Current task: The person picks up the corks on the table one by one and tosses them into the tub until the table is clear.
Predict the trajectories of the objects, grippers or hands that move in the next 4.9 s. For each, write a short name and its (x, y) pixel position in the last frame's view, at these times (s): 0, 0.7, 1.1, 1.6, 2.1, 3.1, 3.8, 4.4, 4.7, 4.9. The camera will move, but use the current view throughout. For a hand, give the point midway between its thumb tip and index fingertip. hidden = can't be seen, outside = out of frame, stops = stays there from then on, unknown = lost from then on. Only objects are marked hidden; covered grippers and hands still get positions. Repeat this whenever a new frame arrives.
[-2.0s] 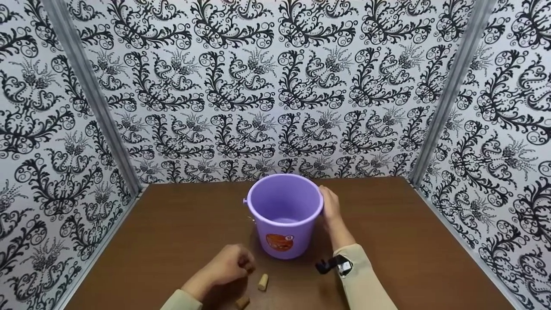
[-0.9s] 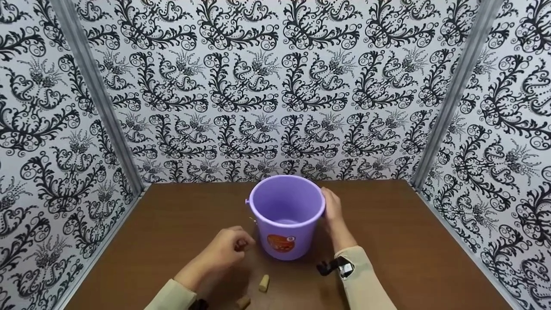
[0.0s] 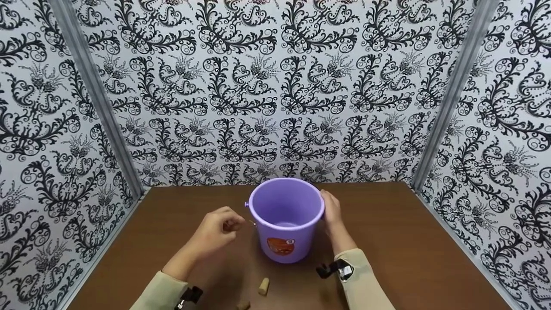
small tan cork: (229, 226) (232, 211) (238, 203) (249, 197) (256, 196) (273, 196) (281, 196) (282, 195) (284, 193) hidden
left hand: (240, 231) (243, 216) (247, 208) (256, 202) (264, 201) (279, 202) (286, 202) (287, 199) stops

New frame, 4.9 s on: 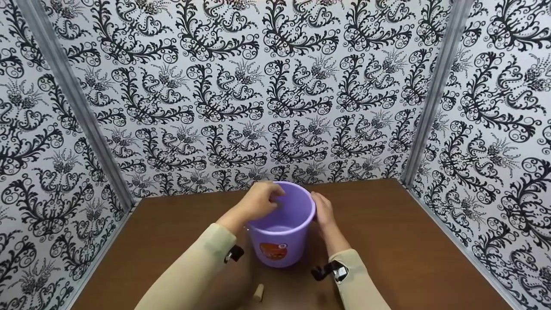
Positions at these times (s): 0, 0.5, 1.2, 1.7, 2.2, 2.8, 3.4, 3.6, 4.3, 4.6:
left hand: (280, 202) (275, 209) (257, 222) (247, 232) (244, 246) (241, 264) (248, 277) (249, 280) (253, 296) (251, 301)

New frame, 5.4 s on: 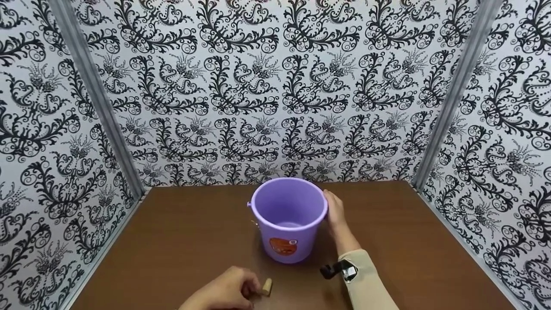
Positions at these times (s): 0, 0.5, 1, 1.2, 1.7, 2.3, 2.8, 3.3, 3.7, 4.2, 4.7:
small tan cork: hidden hidden hidden hidden hidden hidden hidden (250, 295) (249, 288) (244, 269) (238, 249)
left hand: (256, 304) (255, 308) outside outside outside outside outside (253, 307) (257, 300) (254, 280) (252, 259)

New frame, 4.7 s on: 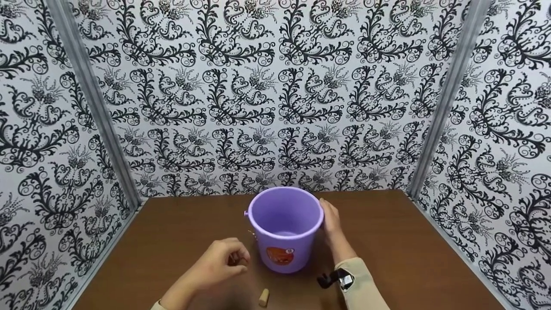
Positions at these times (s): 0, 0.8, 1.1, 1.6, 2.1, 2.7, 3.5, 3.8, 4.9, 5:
small tan cork: (235, 258) (238, 240) (241, 233) (243, 225) (252, 219) (259, 209) (277, 208) (282, 207) (282, 200) (282, 201)
left hand: (248, 268) (253, 244) (255, 238) (256, 230) (264, 226) (272, 214) (286, 215) (290, 215) (291, 208) (291, 207)

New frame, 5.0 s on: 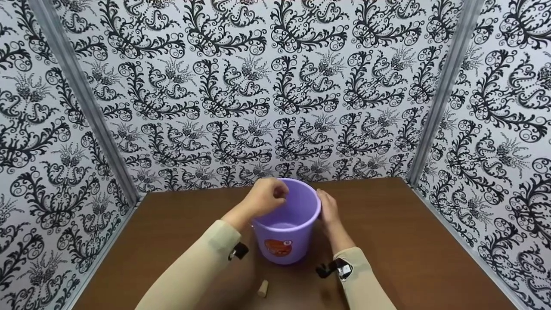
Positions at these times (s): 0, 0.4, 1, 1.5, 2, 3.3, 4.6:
left hand: (288, 199) (287, 198) (283, 206) (282, 223) (276, 238) (271, 264) (275, 273)

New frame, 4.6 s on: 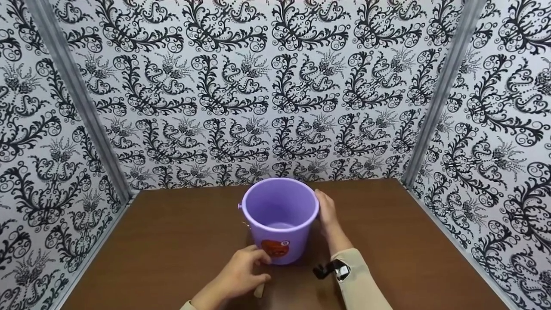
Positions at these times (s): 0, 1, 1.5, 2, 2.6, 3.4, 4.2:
left hand: (272, 273) (272, 280) (271, 285) (270, 292) (269, 295) (265, 297) (262, 297)

